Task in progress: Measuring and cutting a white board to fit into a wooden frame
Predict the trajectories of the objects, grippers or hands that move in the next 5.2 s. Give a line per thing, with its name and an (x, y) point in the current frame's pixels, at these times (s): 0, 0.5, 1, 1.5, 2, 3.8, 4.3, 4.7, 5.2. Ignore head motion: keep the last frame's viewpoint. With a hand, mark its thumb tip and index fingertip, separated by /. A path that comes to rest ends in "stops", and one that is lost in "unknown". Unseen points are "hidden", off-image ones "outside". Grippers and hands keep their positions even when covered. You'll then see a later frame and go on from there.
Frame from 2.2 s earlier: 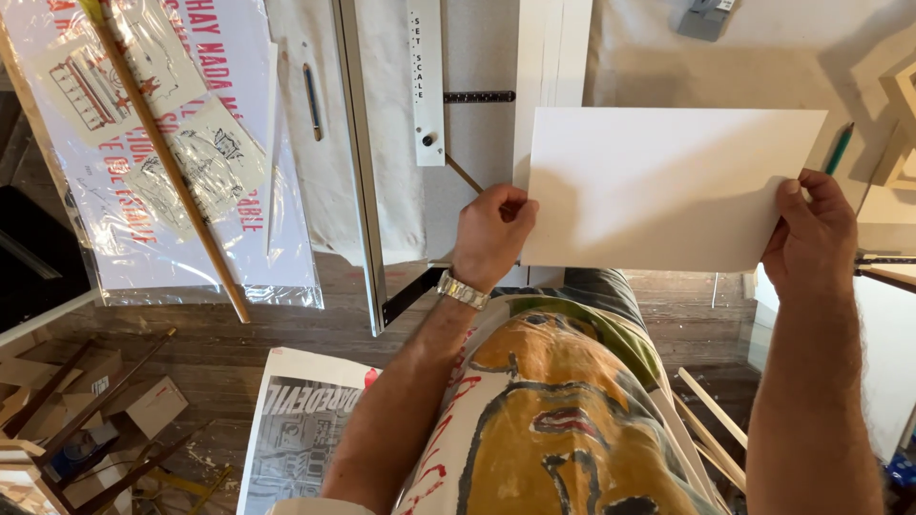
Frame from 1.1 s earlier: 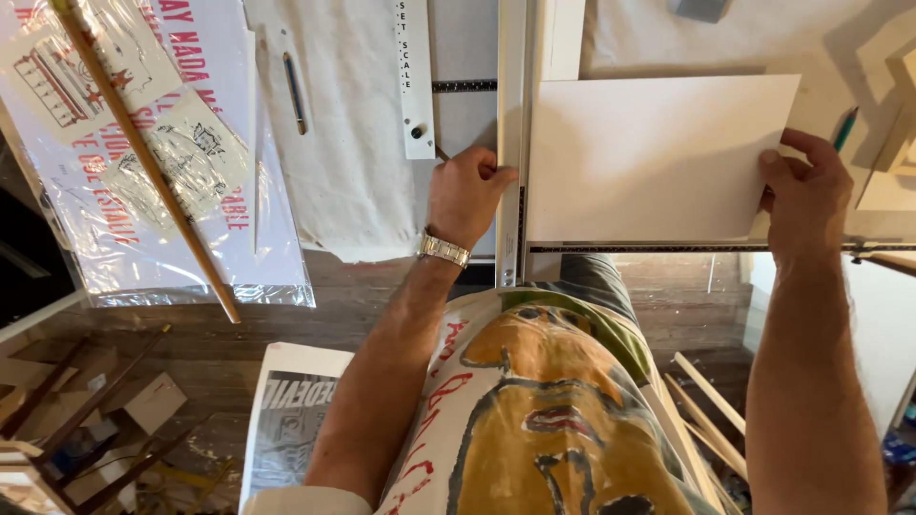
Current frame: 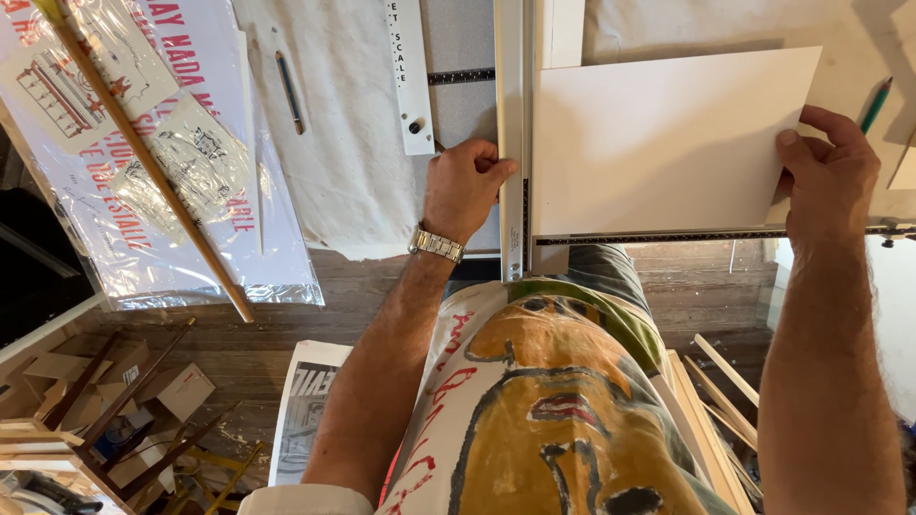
grey mat cutter with black handle: hidden hidden hidden hidden hidden hidden (552, 189) (549, 195) (549, 97)

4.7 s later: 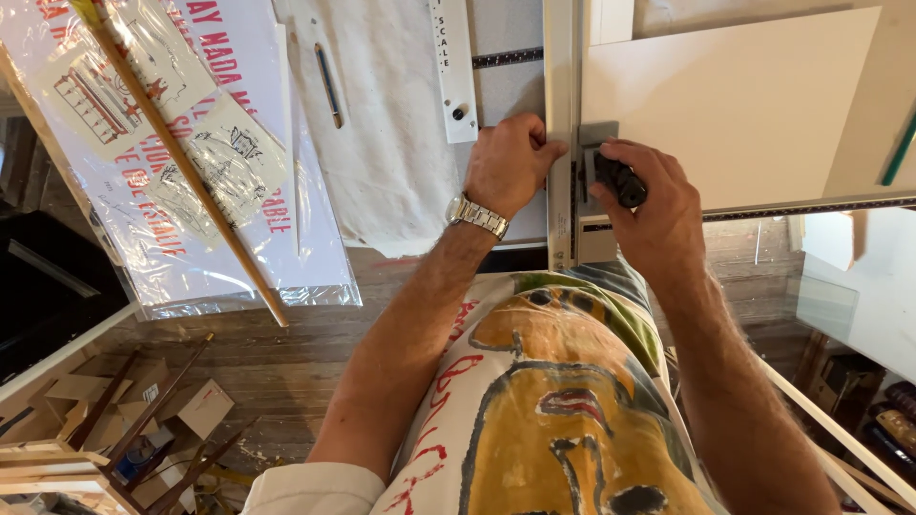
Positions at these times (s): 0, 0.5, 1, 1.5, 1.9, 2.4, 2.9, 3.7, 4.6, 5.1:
white board: (720, 116) (720, 116) (720, 116) (720, 116) (720, 116) (720, 116) (720, 116) (728, 124) (777, 78) (740, 101)
long metal guide rail: (560, 129) (561, 129) (562, 128) (559, 126) (555, 129) (553, 128) (414, 145) (406, 81) stops
grey mat cutter with black handle: (607, 172) (608, 69) (610, 41) (609, 39) (600, 257) (687, 218) (778, 90) outside stops
thin white offcut strip: hidden hidden hidden hidden hidden hidden hidden (540, 172) (403, 174) (298, 176)
left hand: (559, 145)/(542, 149) (562, 147)/(540, 151) (562, 147)/(535, 153) (558, 146)/(535, 151) (560, 145)/(541, 147) (555, 143)/(541, 145) (411, 184)/(425, 180) (560, 125)/(568, 66) (264, 162)/(224, 126) (648, 190)/(633, 163)
right hand: (592, 186)/(608, 151) (597, 84)/(614, 42) (596, 50)/(611, 19) (595, 52)/(611, 18) (588, 247)/(599, 226) (683, 222)/(714, 195) unknown

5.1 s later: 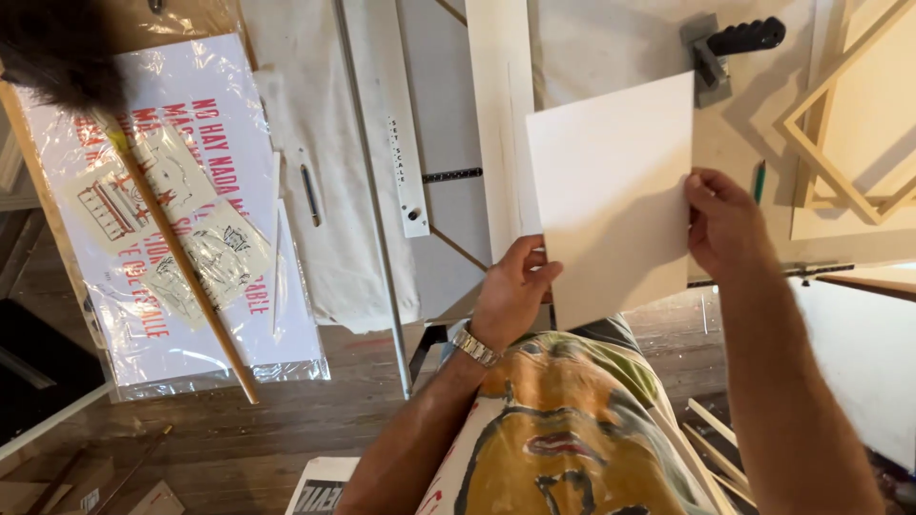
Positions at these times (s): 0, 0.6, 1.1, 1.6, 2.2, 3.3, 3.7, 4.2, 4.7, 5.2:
white board: (615, 200) (621, 194) (649, 174) (692, 180) (659, 187) (684, 107) (625, 105) (605, 89) (620, 114) (598, 138)
grey mat cutter with black handle: (719, 51) outside hidden hidden hidden hidden hidden hidden hidden hidden
green pencil: (759, 183) (759, 183) (759, 183) (759, 183) (759, 183) (759, 183) hidden hidden hidden (827, 150)
left hand: (559, 265)/(549, 245) (555, 253)/(550, 236) (580, 232)/(576, 224) (591, 232)/(588, 218) (570, 232)/(564, 213) (559, 177)/(555, 157) (509, 178)/(512, 160) (492, 157)/(494, 141) (509, 165)/(511, 157) (511, 175)/(507, 163)
right hand: (690, 181)/(688, 176) outside outside outside (792, 145)/(783, 149) (776, 130)/(757, 116) (720, 123)/(700, 119) (699, 93)/(681, 91) (707, 123)/(693, 120) (747, 204)/(766, 194)

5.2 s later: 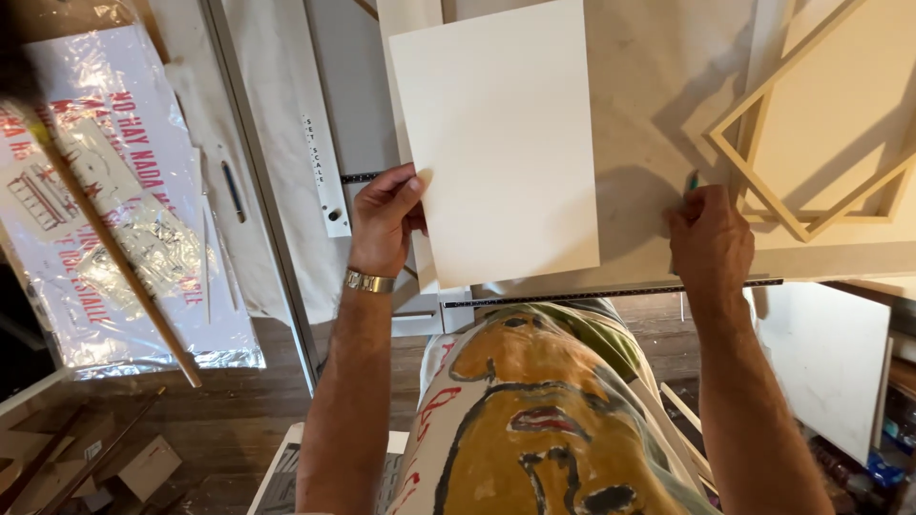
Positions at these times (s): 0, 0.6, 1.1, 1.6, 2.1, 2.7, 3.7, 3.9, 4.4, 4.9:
white board: (501, 147) (512, 142) (522, 146) (494, 130) (344, 137) (469, 154) (582, 133) (581, 125) (582, 126) (584, 117)
green pencil: (691, 186) (702, 196) (658, 242) stops
light wooden frame: (830, 114) (830, 114) (830, 114) (755, 92) (692, 91) (586, 118) (586, 118) (586, 118) (586, 118) (578, 114)
left hand: (418, 181)/(418, 168) (427, 178)/(427, 165) (438, 178)/(438, 165) (419, 170)/(415, 158) (276, 236)/(271, 228) (370, 224)/(371, 215) (504, 177)/(496, 143) (502, 168)/(496, 134) (503, 170)/(495, 142) (508, 179)/(492, 138)
right hand: (673, 214)/(692, 205) (694, 221)/(705, 210) (719, 185)/(745, 161) (748, 216)/(771, 203) (685, 219)/(695, 216) (609, 294)/(586, 271) (654, 165)/(659, 135) (653, 157)/(658, 127) (658, 156)/(666, 126) (659, 155)/(669, 126)

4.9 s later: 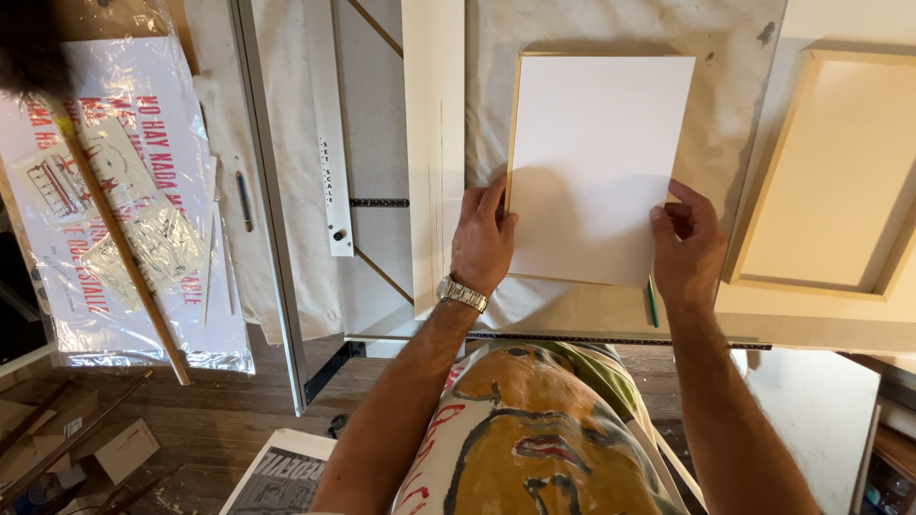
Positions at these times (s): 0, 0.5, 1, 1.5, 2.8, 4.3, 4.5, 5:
white board: (594, 169) (592, 167) (587, 175) (594, 184) (593, 221) (833, 133) (684, 183) (592, 206)
green pencil: (651, 302) (651, 302) (705, 260) (717, 280) stops
light wooden frame: (588, 166) (590, 164) (587, 175) (594, 184) (593, 221) (585, 194) (578, 195) (588, 197)
left hand: (515, 219)/(503, 179) (512, 214)/(501, 171) (506, 222)/(497, 180) (515, 226)/(505, 200) (524, 184)/(520, 160) (485, 135)/(487, 115) (484, 144)/(479, 117) (481, 146)/(485, 127)
right hand: (663, 214)/(675, 188) (662, 232)/(676, 196) (676, 278)/(701, 259) (640, 235)/(644, 220) (689, 178)/(687, 165) outside (701, 304)/(728, 297) (621, 310)/(632, 305)

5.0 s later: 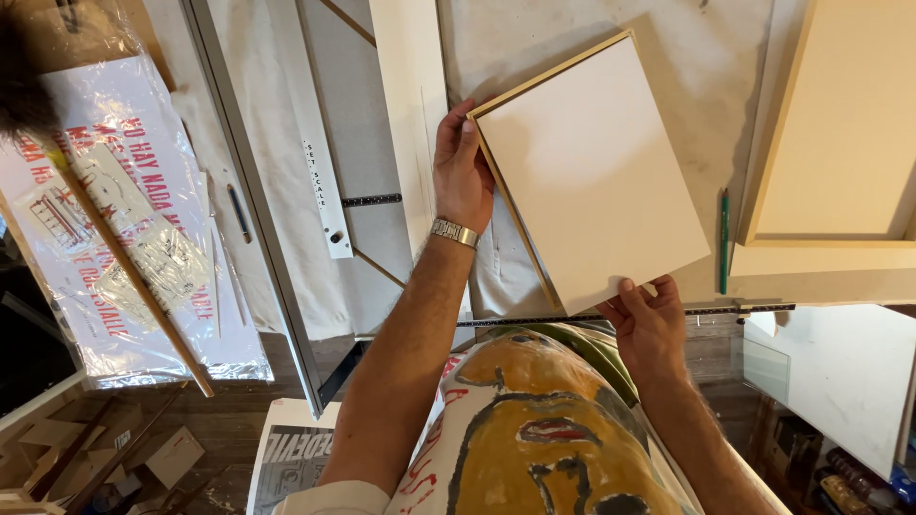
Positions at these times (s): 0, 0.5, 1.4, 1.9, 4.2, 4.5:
white board: (591, 175) (594, 166) (610, 126) (590, 144) outside (704, 192)
light wooden frame: (584, 166) (589, 161) (611, 127) (590, 147) (795, 156) outside
left hand: (467, 126)/(468, 105) (489, 125)/(478, 100) (519, 217)/(517, 193) (508, 254)/(502, 221) (733, 198)/(729, 169) (517, 176)/(553, 190)
right hand: (630, 280)/(642, 274) (628, 269)/(635, 271) (669, 263)/(670, 249) (646, 262)/(652, 244) outside (846, 223)/(849, 222)

